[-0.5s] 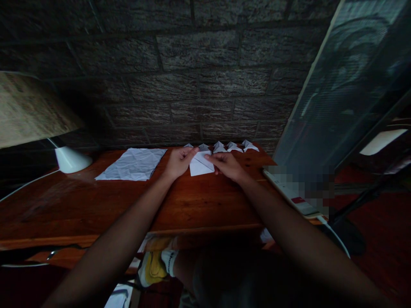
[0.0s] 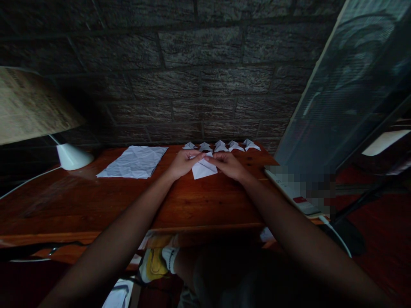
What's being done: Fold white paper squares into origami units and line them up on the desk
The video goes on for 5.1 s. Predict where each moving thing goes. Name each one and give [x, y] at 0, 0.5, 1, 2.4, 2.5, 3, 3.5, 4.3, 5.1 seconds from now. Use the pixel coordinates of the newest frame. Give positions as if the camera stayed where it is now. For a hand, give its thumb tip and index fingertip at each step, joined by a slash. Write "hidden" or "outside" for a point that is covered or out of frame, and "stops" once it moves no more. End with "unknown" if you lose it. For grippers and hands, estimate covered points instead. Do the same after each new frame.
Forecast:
folded white paper square: [204, 168] [204, 160] [204, 159] [207, 154] [207, 154] [205, 159] [208, 156] [206, 159] [204, 159]
left hand: [207, 155]/[207, 159] [202, 149]/[203, 154] [204, 151]/[202, 155] [201, 152]/[199, 150] [201, 152]/[197, 151] [202, 151]/[197, 156] [202, 154]/[199, 153] stops
right hand: [205, 157]/[213, 167] [202, 157]/[205, 168] [202, 159]/[205, 167] [209, 151]/[211, 163] [209, 151]/[211, 164] [207, 154]/[211, 166] [211, 151]/[213, 163] [207, 157]/[210, 166] [205, 162]/[209, 168]

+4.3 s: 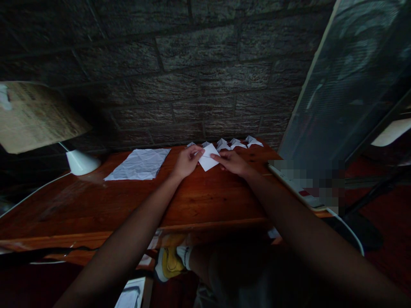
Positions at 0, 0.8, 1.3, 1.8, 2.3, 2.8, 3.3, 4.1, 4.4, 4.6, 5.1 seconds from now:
folded white paper square: [209, 157] [207, 158] [208, 159] [208, 166] [209, 166] [210, 166] [210, 166] [210, 168] [207, 163] stops
right hand: [209, 155]/[213, 164] [208, 160]/[212, 166] [208, 161]/[205, 155] [206, 168]/[206, 166] [211, 155]/[213, 158] [211, 155]/[212, 154] [211, 153]/[213, 154] [211, 153]/[213, 161] [209, 154]/[212, 160] stops

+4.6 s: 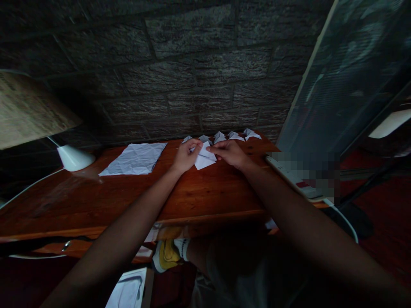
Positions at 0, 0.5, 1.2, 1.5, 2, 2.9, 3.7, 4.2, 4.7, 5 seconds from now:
folded white paper square: [205, 157] [203, 157] [202, 155] [202, 152] [204, 148] [206, 145] [205, 151] [203, 153] [204, 141] [204, 138]
left hand: [204, 144]/[203, 146] [205, 143]/[205, 148] [199, 142]/[198, 151] [198, 137]/[200, 147] [198, 135]/[197, 151] [202, 137]/[202, 146] [205, 145]/[204, 143] stops
right hand: [206, 148]/[213, 156] [205, 149]/[211, 156] [207, 140]/[211, 160] [203, 148]/[212, 161] [211, 135]/[217, 153] [217, 130]/[219, 150] [209, 141]/[214, 155] [203, 154]/[210, 159] [208, 148]/[205, 144] [207, 150]/[205, 144]

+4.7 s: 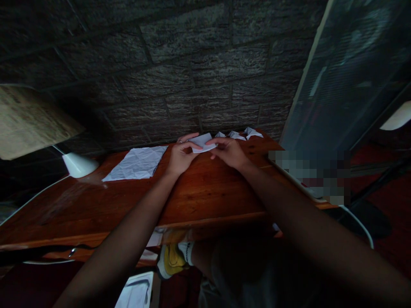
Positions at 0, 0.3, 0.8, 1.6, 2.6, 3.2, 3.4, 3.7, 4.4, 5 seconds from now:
left hand: [204, 150]/[201, 150] [203, 149]/[202, 147] [200, 144]/[200, 138] [193, 137]/[195, 143] [204, 151]/[204, 146] [204, 144]/[199, 158] [204, 144]/[201, 156] [202, 144]/[203, 154] [205, 146]/[204, 154] [202, 144]/[200, 141]
right hand: [207, 150]/[204, 146] [206, 152]/[204, 146] [207, 149]/[207, 146] [205, 153]/[209, 156] [206, 151]/[208, 154] [205, 151]/[209, 153] [208, 147]/[211, 149] [210, 145]/[212, 149] [205, 151]/[206, 152] [206, 156]/[206, 154]

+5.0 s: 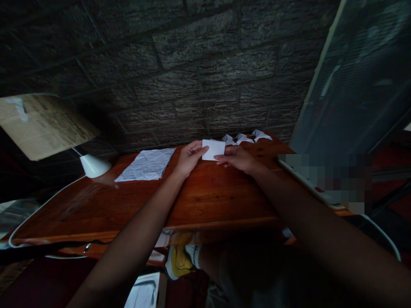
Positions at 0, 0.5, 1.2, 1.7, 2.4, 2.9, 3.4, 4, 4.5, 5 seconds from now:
folded white paper square: [213, 150] [218, 153] [214, 151] [211, 145] [211, 150] [211, 150] [210, 151] [209, 149] [209, 154] [212, 161]
left hand: [210, 147]/[208, 144] [214, 153]/[216, 152] [212, 152]/[215, 151] [211, 148]/[209, 141] [214, 152]/[212, 149] [214, 151]/[212, 150] [213, 148]/[210, 151] [214, 149]/[211, 150] [203, 139]/[205, 151] [213, 147]/[211, 153]
right hand: [213, 159]/[214, 157] [214, 154]/[215, 151] [217, 151]/[217, 153] [219, 150]/[216, 152] [213, 152]/[213, 146] [213, 151]/[214, 150] [213, 150]/[213, 150] [211, 155]/[213, 155] [210, 166]/[211, 166] [211, 151]/[213, 157]

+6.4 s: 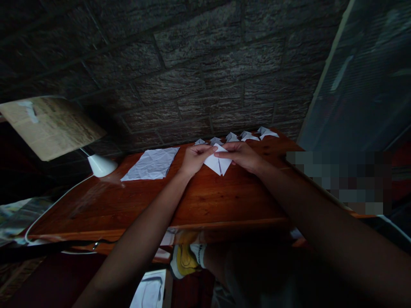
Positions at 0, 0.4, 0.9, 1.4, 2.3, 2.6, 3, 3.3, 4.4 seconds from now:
left hand: [218, 148]/[216, 149] [219, 149]/[217, 149] [216, 145]/[214, 148] [218, 148]/[217, 152] [219, 148]/[217, 152] [202, 143]/[204, 137] [204, 144]/[204, 136] [204, 147]/[203, 134] [182, 130]/[201, 130]
right hand: [216, 154]/[216, 154] [215, 155]/[219, 155] [213, 160]/[216, 162] stops

